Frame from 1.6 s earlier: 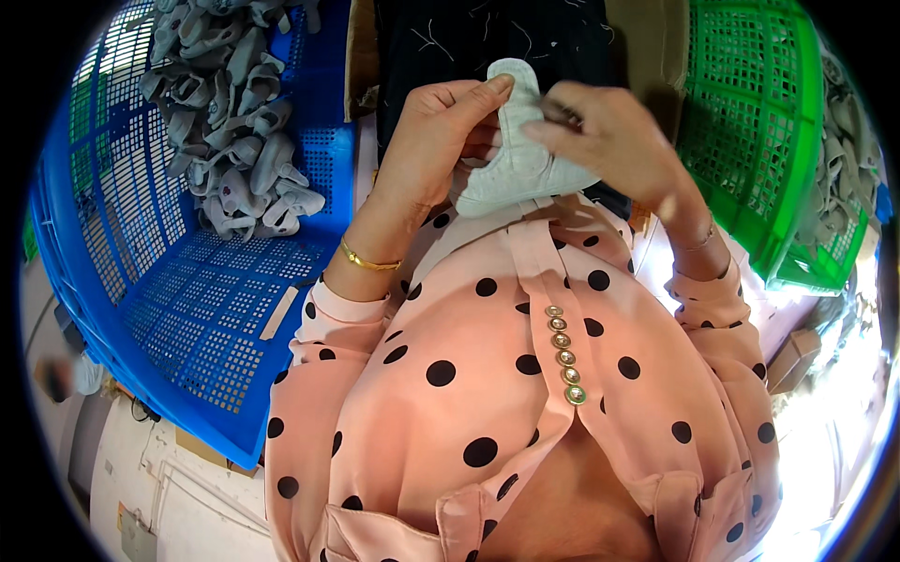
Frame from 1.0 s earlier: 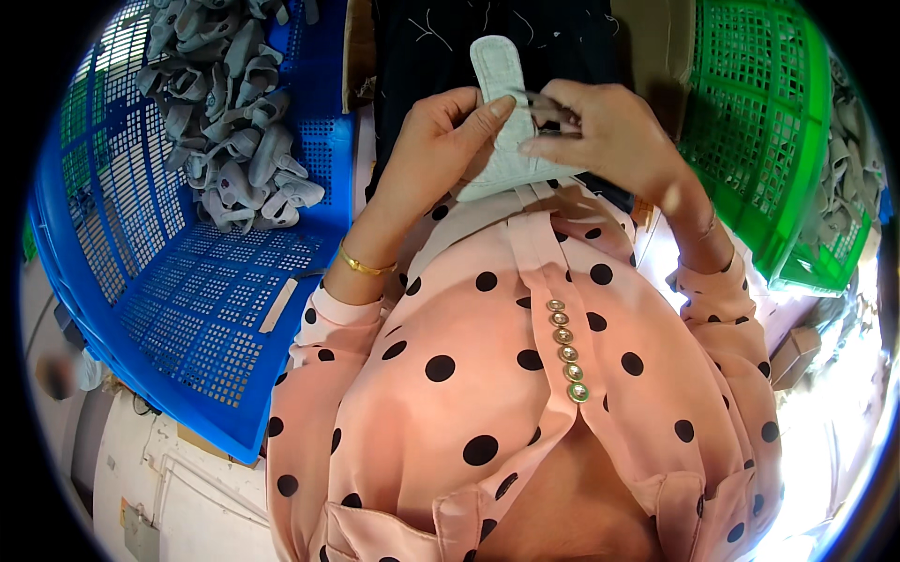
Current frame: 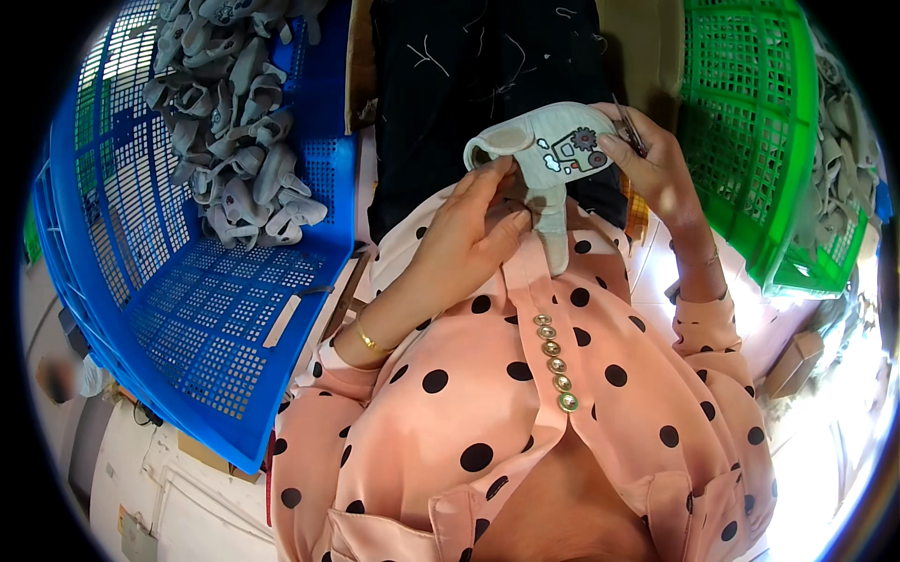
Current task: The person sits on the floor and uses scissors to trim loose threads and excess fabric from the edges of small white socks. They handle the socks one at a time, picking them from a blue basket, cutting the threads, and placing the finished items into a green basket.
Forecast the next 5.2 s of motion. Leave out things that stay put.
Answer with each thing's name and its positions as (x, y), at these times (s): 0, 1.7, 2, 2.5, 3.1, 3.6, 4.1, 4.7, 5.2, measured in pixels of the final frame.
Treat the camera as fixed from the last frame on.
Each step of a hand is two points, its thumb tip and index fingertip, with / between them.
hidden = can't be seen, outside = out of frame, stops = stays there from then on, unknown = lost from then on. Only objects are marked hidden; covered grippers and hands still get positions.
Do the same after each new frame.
small white fabric shoe with tractor print: (548, 152) (555, 172) (555, 175) (530, 170) (511, 237) (512, 241) (513, 239) (514, 243) (512, 248)
small metal thread scissors: (630, 129) (566, 159) (563, 162) (582, 157) (571, 173) (551, 181) (547, 180) (546, 187) (530, 185)
left hand: (523, 216)/(516, 164) (535, 151)/(523, 150) (530, 148)/(523, 149) (480, 147)/(489, 109) (507, 184)/(518, 180) (496, 186)/(510, 179) (500, 188)/(513, 180) stops
right hand: (601, 137)/(590, 115) (558, 177)/(601, 178) (551, 174)/(592, 180) (553, 168)/(570, 145) (534, 182)/(542, 176) (537, 201)/(590, 186) (537, 201)/(584, 190) (538, 201)/(583, 199) (530, 185)/(539, 160)

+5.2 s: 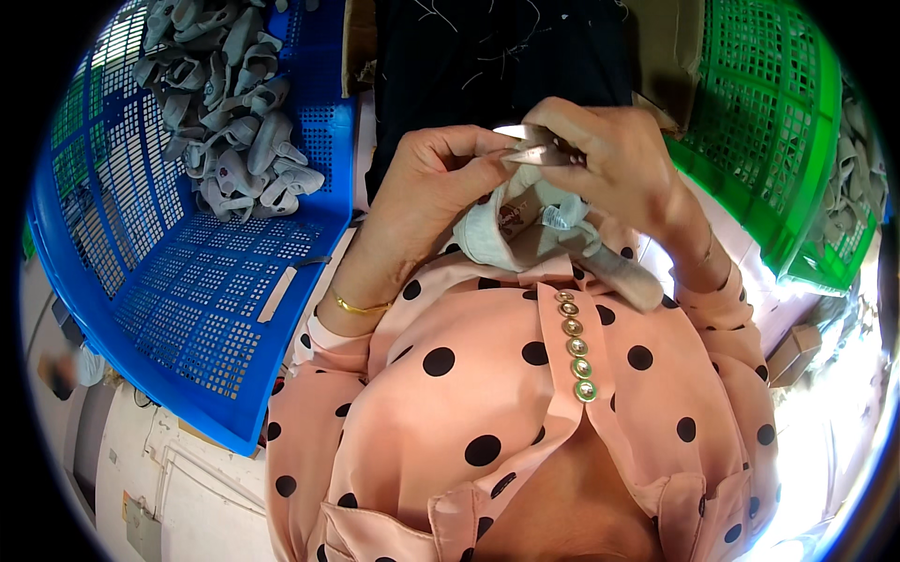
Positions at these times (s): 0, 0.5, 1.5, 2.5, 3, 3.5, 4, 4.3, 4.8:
small white fabric shoe with tractor print: (523, 218) (529, 202) (530, 202) (563, 127) (563, 140) (557, 129) (563, 128) (568, 120) (572, 121)
small metal thread scissors: (546, 150) (584, 131) (594, 128) (628, 78) (615, 74) (615, 64) (636, 87) (619, 72) (609, 70)
left hand: (515, 157)/(525, 149) (512, 151)/(521, 138) (522, 133)/(530, 139) (513, 116)/(525, 122) (549, 105)/(562, 84) (565, 86)/(564, 77) stops
right hand: (545, 149)/(556, 123) (551, 150)/(558, 143) (562, 138)/(562, 141) (607, 87)/(611, 61) (618, 90)/(631, 97) (608, 80)/(615, 95) (636, 98)/(682, 93) (658, 86)/(657, 68) (665, 102)/(649, 72)

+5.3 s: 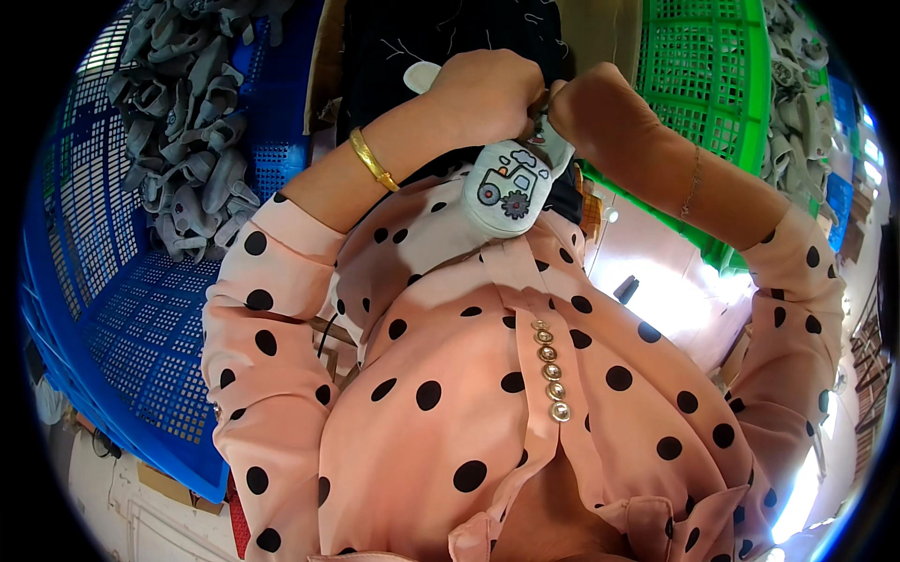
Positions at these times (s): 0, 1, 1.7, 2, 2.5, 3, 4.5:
small white fabric shoe with tractor print: (520, 160) (516, 153) (508, 139) (508, 143) (493, 137) (495, 138) hidden
small metal thread scissors: (548, 103) (570, 155) (550, 148) (550, 145) (558, 146) (559, 155) (575, 51)
left hand: (512, 124)/(516, 115) (493, 198)/(508, 167) (496, 191)/(508, 164) (492, 177)/(507, 157) (478, 202)/(504, 177) (482, 210)/(509, 190) (244, 106)/(255, 110)
right hand: (592, 131)/(589, 122) (555, 161)/(562, 167) (537, 159)/(538, 161) (538, 154)/(547, 157) (544, 152)/(549, 152) (531, 161)/(537, 161) (546, 41)/(532, 46)

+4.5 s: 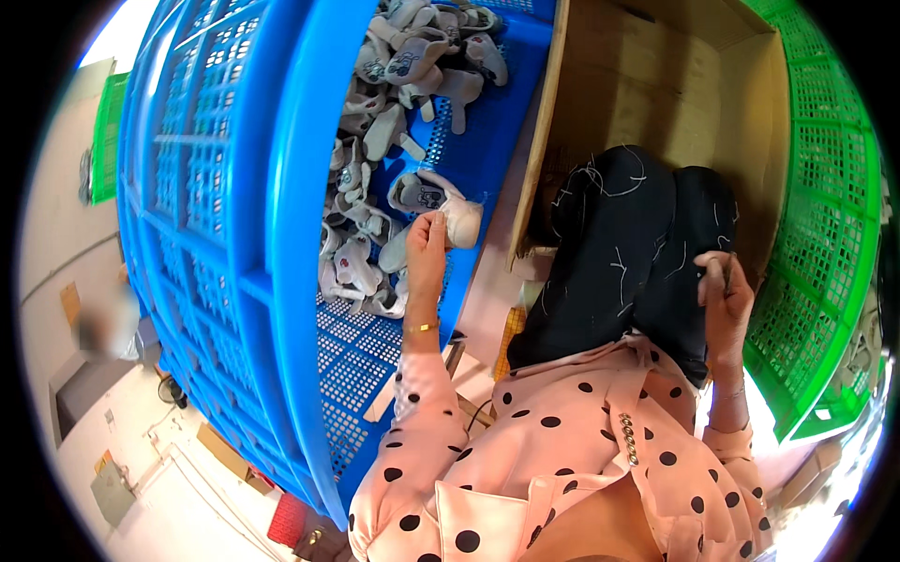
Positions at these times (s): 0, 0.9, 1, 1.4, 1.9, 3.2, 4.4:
small white fabric shoe with tractor print: (450, 214) (668, 365) (670, 366) (675, 384) (667, 382) (661, 362) (663, 356)
small metal thread scissors: (726, 278) (715, 347) (718, 348) (715, 372) (710, 357) (686, 354) (700, 326)
left hand: (445, 216)/(453, 219) outside outside (662, 391)/(687, 359) (672, 346)/(666, 344) (668, 281)/(667, 287) (653, 332)/(661, 318)
right hand: (709, 265)/(698, 263) (698, 351)/(693, 376) (702, 350)/(695, 376) (694, 378)/(682, 391) (702, 377)/(700, 360) (672, 368)/(696, 358) (682, 340)/(695, 328)

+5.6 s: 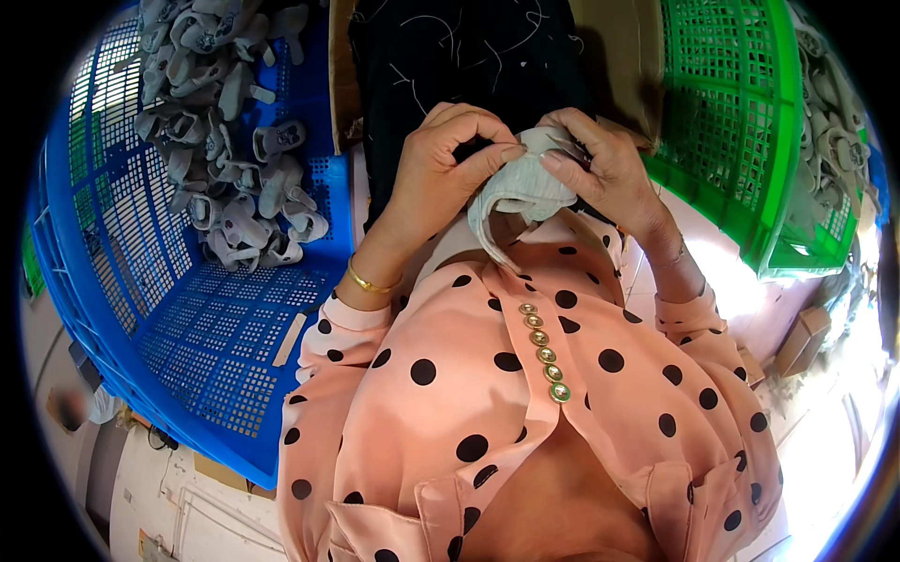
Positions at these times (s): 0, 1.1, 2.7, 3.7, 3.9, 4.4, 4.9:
small white fabric shoe with tractor print: (525, 185) (508, 183) (521, 189) (526, 223) (523, 196) (521, 186) (522, 188)
small metal thread scissors: (572, 149) (564, 149) (579, 146) (575, 150) (569, 127) (514, 117) (524, 105)
left hand: (509, 153)/(508, 137) (464, 131)/(470, 133) (457, 156)/(479, 111) (517, 157)/(503, 154) (497, 123)/(494, 129) (472, 116)/(468, 128) (469, 121)/(470, 137)
right hand: (538, 162)/(549, 130) (532, 161)/(546, 132) (567, 152)/(607, 162) (531, 156)/(533, 150) (533, 143)/(559, 115) (508, 135)/(557, 112) (513, 121)/(560, 112)

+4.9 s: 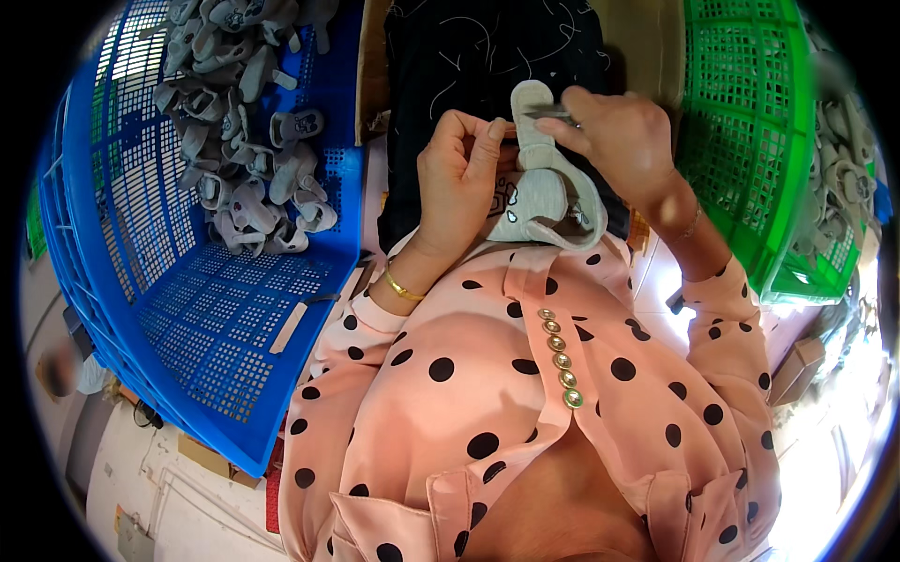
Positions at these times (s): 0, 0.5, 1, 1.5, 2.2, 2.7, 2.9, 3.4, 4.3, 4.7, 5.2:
small white fabric shoe with tractor print: (544, 194) (549, 202) (538, 218) (539, 216) (540, 217) (540, 216) (540, 214) (542, 210) (546, 201) (549, 200) (553, 128)
small metal thread scissors: (553, 114) (591, 109) (595, 153) (579, 163) (569, 162) (576, 152) (591, 137) (583, 127) (594, 145) (599, 142) (612, 156)
left hand: (500, 123)/(497, 140) (514, 162)/(516, 144) (525, 173)/(531, 169) (526, 168)/(531, 165) (528, 171)/(533, 168) (530, 170)/(532, 167) (527, 172)/(528, 166) (496, 142)/(490, 138) (523, 132)/(525, 111) (518, 133)/(515, 111) (545, 159)/(548, 127)
right hand: (541, 128)/(586, 124) (557, 118)/(549, 138) (575, 169)/(625, 153) (568, 176)/(618, 169) (558, 170)/(608, 165) (558, 163)/(592, 154) (567, 149)/(574, 142) (552, 137)/(553, 158) (561, 135)/(558, 154) (567, 139)/(570, 160) (562, 166)/(609, 141)

